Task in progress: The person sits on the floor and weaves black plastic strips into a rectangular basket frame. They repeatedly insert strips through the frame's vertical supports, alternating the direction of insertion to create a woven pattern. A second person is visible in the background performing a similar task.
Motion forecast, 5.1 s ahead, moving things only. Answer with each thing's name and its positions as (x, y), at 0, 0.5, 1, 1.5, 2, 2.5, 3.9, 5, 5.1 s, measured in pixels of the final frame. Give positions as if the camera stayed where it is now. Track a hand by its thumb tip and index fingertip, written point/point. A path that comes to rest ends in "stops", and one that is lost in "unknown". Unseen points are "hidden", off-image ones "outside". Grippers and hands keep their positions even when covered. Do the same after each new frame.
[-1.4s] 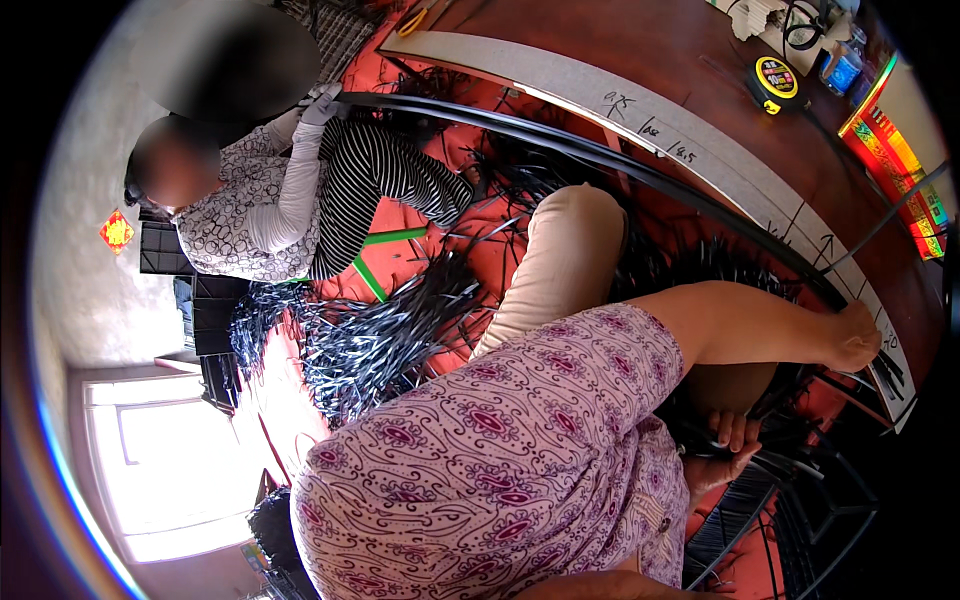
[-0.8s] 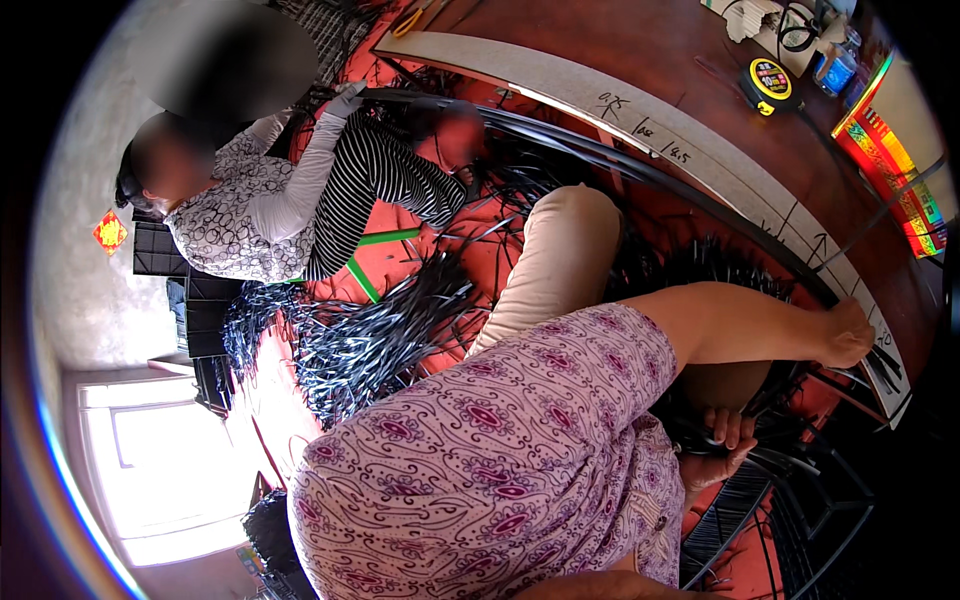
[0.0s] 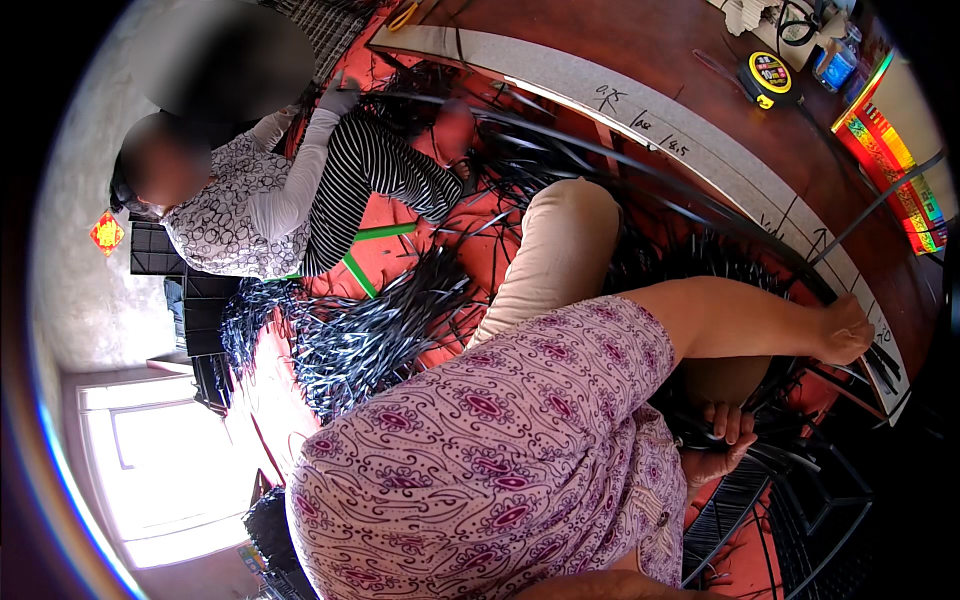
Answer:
thin bunch of long black plastic strips: (630, 163) (630, 168) (613, 199) (535, 192) (597, 271) (569, 283) (577, 266) (551, 260) (617, 284)
thick bundle of black plastic strips: (682, 420) (679, 417) (666, 394) (641, 381) (642, 409) (644, 417) (644, 425) (638, 423) (655, 427)
left hand: (852, 349)/(850, 337) (853, 328)/(849, 319) (827, 313)/(820, 294) (648, 293)/(644, 277) (731, 394)/(732, 374) (680, 395)/(675, 371) (683, 400)/(675, 379) (707, 414)/(716, 393) (756, 411)/(758, 390)
right hand: (758, 437)/(742, 438) (760, 433)/(742, 436) (763, 431)/(746, 436) (759, 425)/(745, 424) (755, 440)/(740, 441) (749, 439)/(739, 436) (746, 442)/(736, 438) (735, 432)/(723, 439) (736, 443)/(724, 442)

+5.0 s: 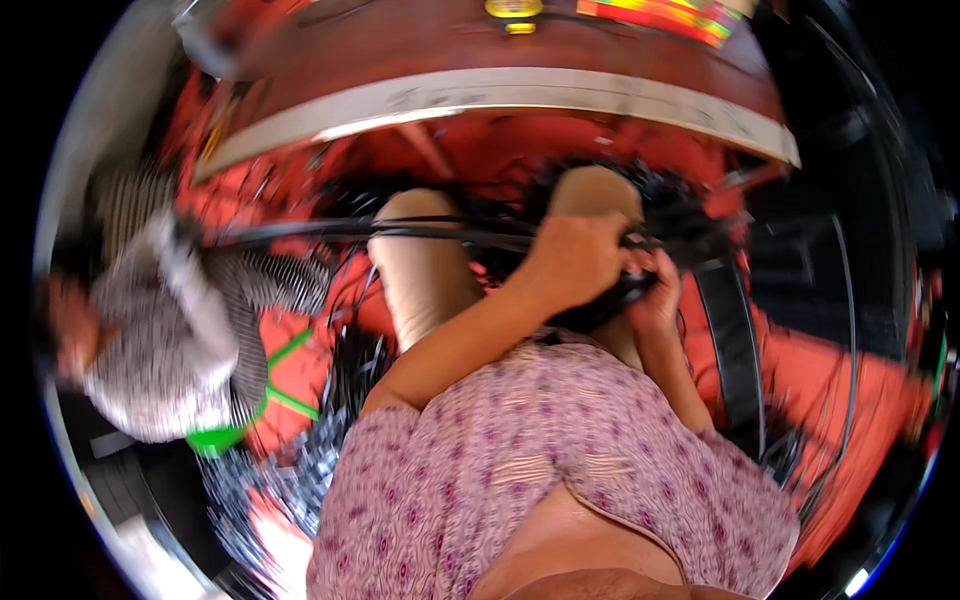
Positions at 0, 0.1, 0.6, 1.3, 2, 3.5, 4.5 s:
thin bunch of long black plastic strips: (427, 228) (485, 206) (513, 101) (445, 112) (451, 110) (449, 262) (435, 249)
thick bundle of black plastic strips: (588, 310) (602, 300) (612, 292) (628, 289) (624, 295) (538, 310) (552, 306)
left hand: (627, 249)/(619, 231) (660, 218)/(648, 204) (723, 131)/(705, 128) (708, 149)/(703, 151) (708, 147)/(704, 148) (378, 298)/(355, 279) (188, 230)/(210, 252)
right hand: (664, 252)/(662, 268) (672, 258)/(664, 269) (682, 263)/(670, 274) (693, 253)/(681, 266) (693, 256)/(684, 266) (649, 252)/(642, 267) (666, 261)/(648, 264)

